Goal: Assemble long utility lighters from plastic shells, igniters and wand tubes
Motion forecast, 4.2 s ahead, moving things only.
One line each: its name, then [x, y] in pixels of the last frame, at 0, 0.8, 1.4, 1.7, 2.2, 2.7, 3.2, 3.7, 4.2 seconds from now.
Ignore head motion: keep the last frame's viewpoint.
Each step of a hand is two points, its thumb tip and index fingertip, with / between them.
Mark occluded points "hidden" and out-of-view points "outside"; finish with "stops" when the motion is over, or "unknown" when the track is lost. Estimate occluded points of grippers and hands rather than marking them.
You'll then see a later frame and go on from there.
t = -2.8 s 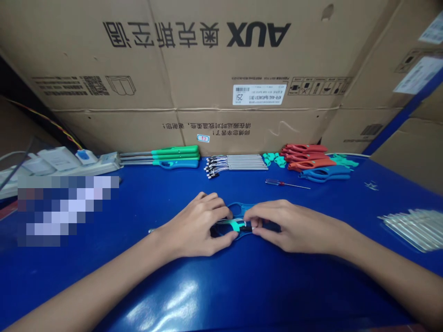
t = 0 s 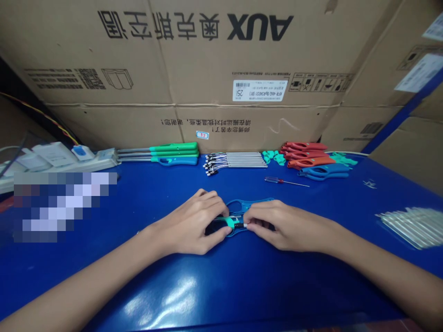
silver wand tube: hidden [145, 229] [146, 228] [146, 227] [201, 221] [199, 222] [200, 221] stops
left hand: [228, 229]/[228, 222] [232, 227]/[231, 222] [233, 230]/[229, 227] [234, 232]/[229, 228] [218, 231]/[223, 218] [207, 224]/[208, 227] [210, 223]/[212, 227] [213, 221]/[215, 226] [215, 220]/[219, 224]
right hand: [249, 226]/[247, 232] [251, 225]/[250, 234] [256, 234]/[254, 240] [257, 237]/[254, 242] [257, 232]/[258, 236] [252, 223]/[245, 223] [252, 216]/[250, 222] [247, 230]/[238, 224] [245, 239]/[233, 224]

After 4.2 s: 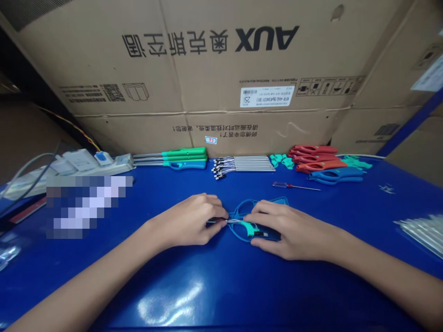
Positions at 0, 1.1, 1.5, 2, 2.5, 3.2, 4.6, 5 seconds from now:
right hand: [255, 243]/[242, 227] [254, 243]/[244, 228] [254, 244]/[244, 227] [253, 243]/[243, 227] [253, 244]/[244, 227] [252, 244]/[243, 227] [251, 234]/[245, 228] [254, 229]/[245, 227]

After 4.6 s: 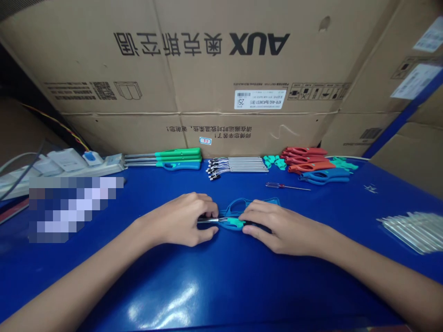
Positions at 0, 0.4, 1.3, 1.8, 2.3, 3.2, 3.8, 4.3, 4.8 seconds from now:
left hand: [214, 228]/[215, 226] [216, 225]/[221, 228] [215, 226]/[216, 234] [219, 227]/[224, 230] stops
right hand: [244, 233]/[238, 228] [246, 229]/[238, 227] [247, 221]/[236, 218] [248, 221]/[238, 224] [249, 222]/[238, 224] [252, 224]/[243, 229] stops

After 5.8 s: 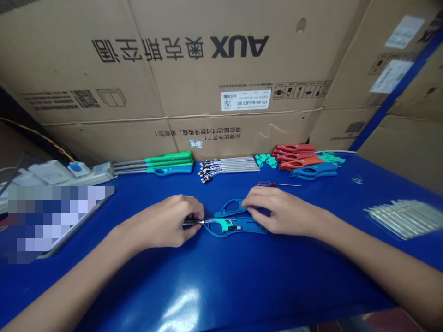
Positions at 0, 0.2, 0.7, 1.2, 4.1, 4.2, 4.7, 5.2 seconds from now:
blue lighter shell with green trigger and igniter: [233, 226] [233, 226] [232, 226] [232, 225] hidden [227, 235] [232, 236] [235, 237]
silver wand tube: [189, 222] [189, 222] [189, 222] [190, 223] hidden [183, 233] [191, 233] [149, 237]
clear plastic fuel tank: hidden hidden hidden hidden [279, 216] [259, 209] [241, 212] [244, 216]
left hand: [198, 226]/[201, 225] [198, 225]/[199, 228] [197, 223]/[198, 233] [197, 223]/[198, 233] unknown
right hand: [251, 209]/[241, 211] [249, 223]/[244, 217] [247, 234]/[245, 223] [248, 232]/[242, 222] [271, 208]/[272, 214] [250, 204]/[254, 213] [236, 208]/[233, 215] [238, 207]/[237, 211]

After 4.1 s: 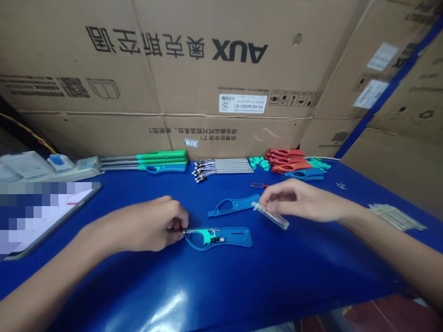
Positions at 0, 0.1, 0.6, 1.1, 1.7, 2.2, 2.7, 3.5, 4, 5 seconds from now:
blue lighter shell with green trigger and igniter: hidden [220, 235] [225, 236] [229, 236] stops
silver wand tube: hidden [176, 232] [185, 232] [142, 236] [142, 236] [142, 236] [142, 236] [142, 236] [142, 236] [146, 236]
clear plastic fuel tank: [271, 216] [253, 210] [235, 212] [239, 216] [239, 220] [236, 219] [233, 217] [236, 220] [238, 223] [245, 229]
right hand: [264, 208]/[265, 214] [245, 205]/[248, 213] [231, 208]/[227, 215] [234, 207]/[232, 211] [233, 214]/[232, 215] [231, 216]/[225, 218] [230, 217]/[223, 221] [233, 233]/[231, 220] [232, 235]/[233, 225] [241, 236]/[236, 235]

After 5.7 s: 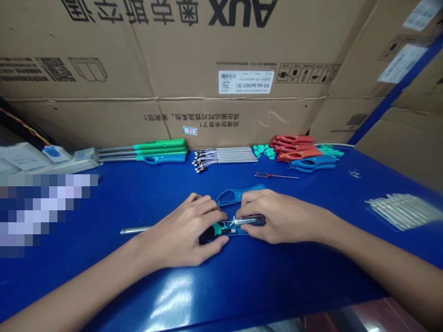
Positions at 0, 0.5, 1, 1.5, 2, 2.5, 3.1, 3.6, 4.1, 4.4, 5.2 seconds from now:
silver wand tube: [140, 230] [138, 230] [138, 231] [139, 230] [140, 231] [139, 230] [137, 230] [127, 231] [128, 231] [128, 230] [132, 230]
left hand: [226, 236]/[228, 224] [226, 236]/[229, 225] [222, 222]/[225, 226] [223, 221]/[224, 227] [223, 221]/[224, 227] [223, 221]/[225, 226] [223, 221]/[223, 228] [221, 224]/[224, 223] [222, 234]/[223, 225] stops
right hand: [245, 228]/[241, 230] [241, 227]/[237, 228] [240, 226]/[232, 226] [240, 226]/[232, 226] [238, 225]/[230, 225] [236, 225]/[230, 227] [236, 226]/[230, 228] [238, 225]/[230, 225] [238, 227]/[231, 228] [239, 228]/[232, 228] [239, 226]/[235, 228]

